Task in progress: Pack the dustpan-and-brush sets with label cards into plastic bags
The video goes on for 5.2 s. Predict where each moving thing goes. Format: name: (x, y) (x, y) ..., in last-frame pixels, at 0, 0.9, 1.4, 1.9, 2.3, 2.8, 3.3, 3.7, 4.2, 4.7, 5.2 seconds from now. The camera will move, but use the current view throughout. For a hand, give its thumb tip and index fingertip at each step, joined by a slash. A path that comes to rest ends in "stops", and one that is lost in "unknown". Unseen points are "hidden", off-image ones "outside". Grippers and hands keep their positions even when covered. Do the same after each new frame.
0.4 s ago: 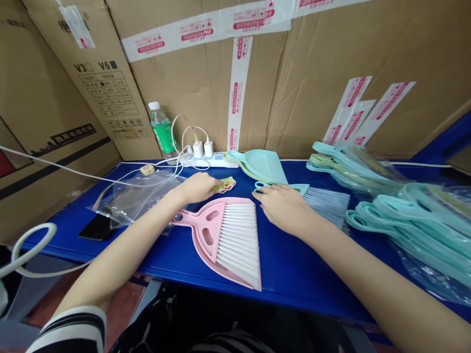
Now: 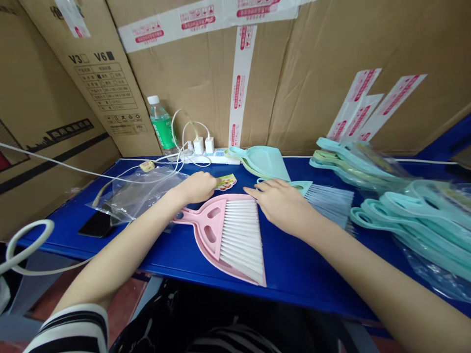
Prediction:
pink dustpan and brush set: (224, 229) (224, 229) (224, 229) (225, 231) (219, 207) (219, 205) (242, 198) (242, 198) (242, 200) (239, 205) (239, 207)
yellow-green label card: (221, 181) (245, 243) (246, 238) (246, 237) (239, 207) (237, 206) (260, 197) (261, 198) (261, 203) (258, 206) (258, 209)
clear plastic bag: (140, 193) (140, 193) (140, 193) (140, 193) (140, 193) (140, 193) (140, 193) (160, 202) (178, 208) (194, 214) (201, 215)
left hand: (212, 187)/(216, 186) (238, 226)/(242, 242) (234, 206)/(237, 207) (228, 193)/(229, 200) (215, 175)/(218, 183) (207, 172)/(205, 180) (181, 189)/(173, 187) (178, 196)/(181, 191) (194, 188)/(202, 175) (219, 189)/(224, 176) (191, 176)/(193, 182)
right hand: (262, 196)/(244, 191) (246, 203)/(235, 197) (244, 219)/(238, 206) (251, 198)/(237, 182) (236, 189)/(235, 164) (235, 202)/(224, 182) (260, 195)/(250, 177) (261, 194)/(252, 174) (260, 198)/(251, 177) (258, 201)/(248, 181) (257, 205)/(249, 187)

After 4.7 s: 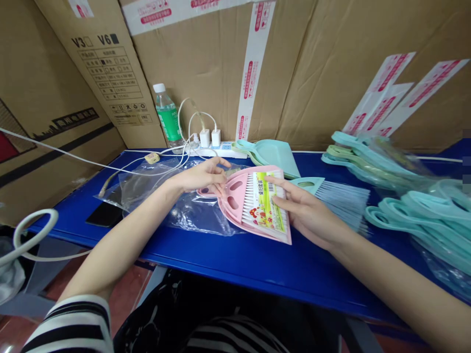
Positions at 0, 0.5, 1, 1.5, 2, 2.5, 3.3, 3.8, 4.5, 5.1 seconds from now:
pink dustpan and brush set: (246, 199) (246, 201) (245, 201) (243, 200) (235, 199) (217, 196) stops
yellow-green label card: (266, 201) (265, 204) (265, 203) (262, 205) (251, 203) (237, 200) (231, 200) (235, 200) (233, 199) (231, 198)
clear plastic bag: (200, 207) (206, 209) (208, 204) (214, 204) (219, 204) (221, 203) stops
left hand: (226, 183)/(231, 170) (197, 169)/(199, 174) (198, 184)/(203, 188) (202, 185)/(202, 183) (192, 181)/(194, 177) (184, 181)/(180, 182) (183, 185)/(176, 188) (183, 185)/(178, 187) (183, 184)/(176, 187) (180, 182)/(181, 186)
right hand: (266, 195)/(256, 175) (265, 200)/(257, 181) (264, 199)/(256, 181) (263, 199)/(259, 184) (261, 200)/(259, 184) (259, 204)/(254, 187) (249, 226)/(232, 215) (243, 230)/(226, 218) (244, 229)/(227, 214) (251, 221)/(245, 200)

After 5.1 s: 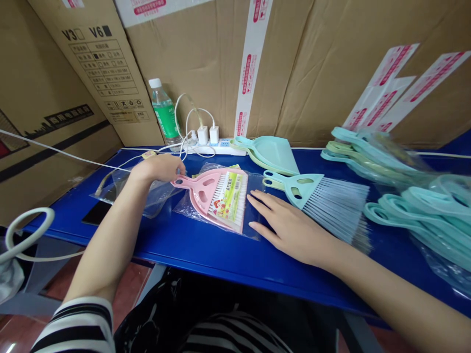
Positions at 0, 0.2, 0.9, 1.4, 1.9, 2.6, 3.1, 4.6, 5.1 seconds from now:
pink dustpan and brush set: (216, 196) (213, 193) (213, 199) (215, 201) (217, 200) (222, 197) (224, 198) (238, 200) (238, 200)
yellow-green label card: (230, 196) (225, 194) (218, 205) (221, 208) (220, 208) (224, 208) (225, 209) (240, 212) (240, 212)
clear plastic bag: (221, 203) (219, 201) (219, 215) (223, 219) (224, 218) (227, 215) (229, 216) (241, 222) (241, 221)
left hand: (178, 181)/(179, 184) (173, 179)/(178, 184) (184, 170)/(195, 175) (201, 165)/(204, 167) (203, 162)/(204, 163) (214, 165)/(214, 167) (213, 171)/(215, 173) (231, 220)/(229, 220) (215, 225)/(216, 233)
right hand: (249, 219)/(243, 198) (250, 219)/(244, 199) (261, 206)/(249, 197) (273, 212)/(251, 203) (274, 227)/(244, 203) (275, 230)/(245, 215) (271, 231)/(246, 215) (276, 221)/(252, 225) (253, 236)/(259, 233)

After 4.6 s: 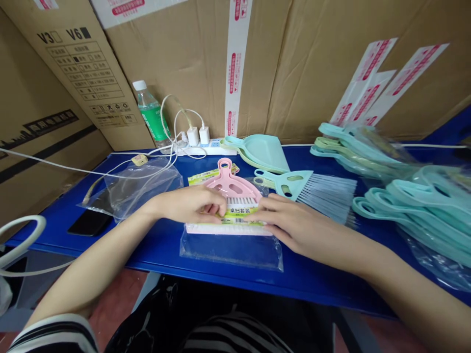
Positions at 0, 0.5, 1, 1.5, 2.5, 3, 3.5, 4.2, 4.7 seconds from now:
left hand: (221, 222)/(219, 223) (206, 229)/(207, 237) (218, 228)/(212, 237) (226, 224)/(217, 231) (187, 230)/(196, 237) (183, 230)/(190, 237) (192, 228)/(197, 237) (190, 241)/(198, 238) (186, 239)/(197, 231)
right hand: (266, 221)/(243, 226) (244, 237)/(250, 235) (244, 222)/(242, 232) (247, 219)/(241, 232) (260, 225)/(256, 237) (271, 228)/(264, 243) (288, 233)/(268, 244) (287, 236)/(267, 239) (290, 237)/(265, 240)

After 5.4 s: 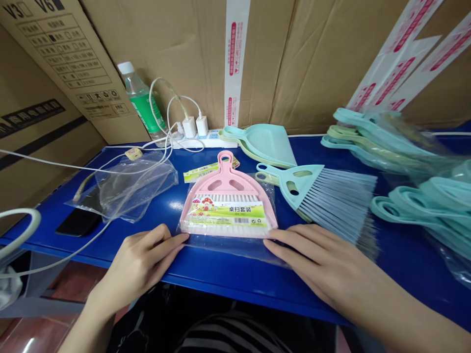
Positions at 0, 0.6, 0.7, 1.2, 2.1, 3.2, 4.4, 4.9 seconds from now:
pink dustpan and brush set: (227, 198) (227, 198) (227, 198) (229, 207) stops
yellow-green label card: (227, 214) (227, 214) (227, 214) (228, 223) stops
left hand: (177, 245)/(190, 236) (184, 243)/(187, 233) (186, 242)/(194, 229) (185, 239)/(198, 244) (189, 230)/(199, 228) (184, 233)/(202, 234) (216, 269)/(230, 245) (178, 248)/(200, 239)
right hand: (288, 248)/(263, 243) (286, 247)/(264, 248) (287, 244)/(263, 247) (285, 247)/(270, 259) (277, 229)/(260, 226) (244, 249)/(230, 242) (255, 249)/(239, 243) (268, 247)/(247, 248)

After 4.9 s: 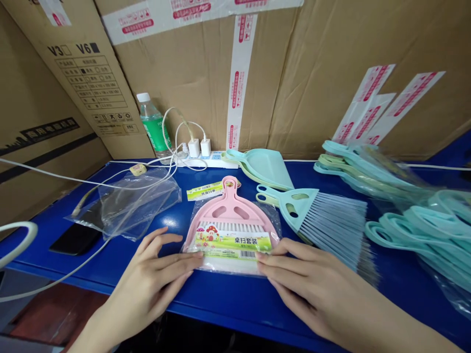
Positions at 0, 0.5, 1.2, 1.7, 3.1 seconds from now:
pink dustpan and brush set: (231, 227) (230, 229) (232, 229) (230, 230) (251, 227)
yellow-green label card: (232, 243) (231, 244) (233, 245) (232, 246) (263, 243)
clear plastic bag: (232, 236) (231, 238) (232, 239) (230, 239) (260, 245)
left hand: (182, 270)/(205, 260) (177, 266)/(197, 258) (198, 232)/(204, 233) (213, 215)/(214, 198) (231, 227)/(220, 205)
right hand: (274, 270)/(253, 272) (289, 270)/(276, 285) (280, 266)/(266, 276) (286, 259)/(262, 261) (279, 247)/(260, 216)

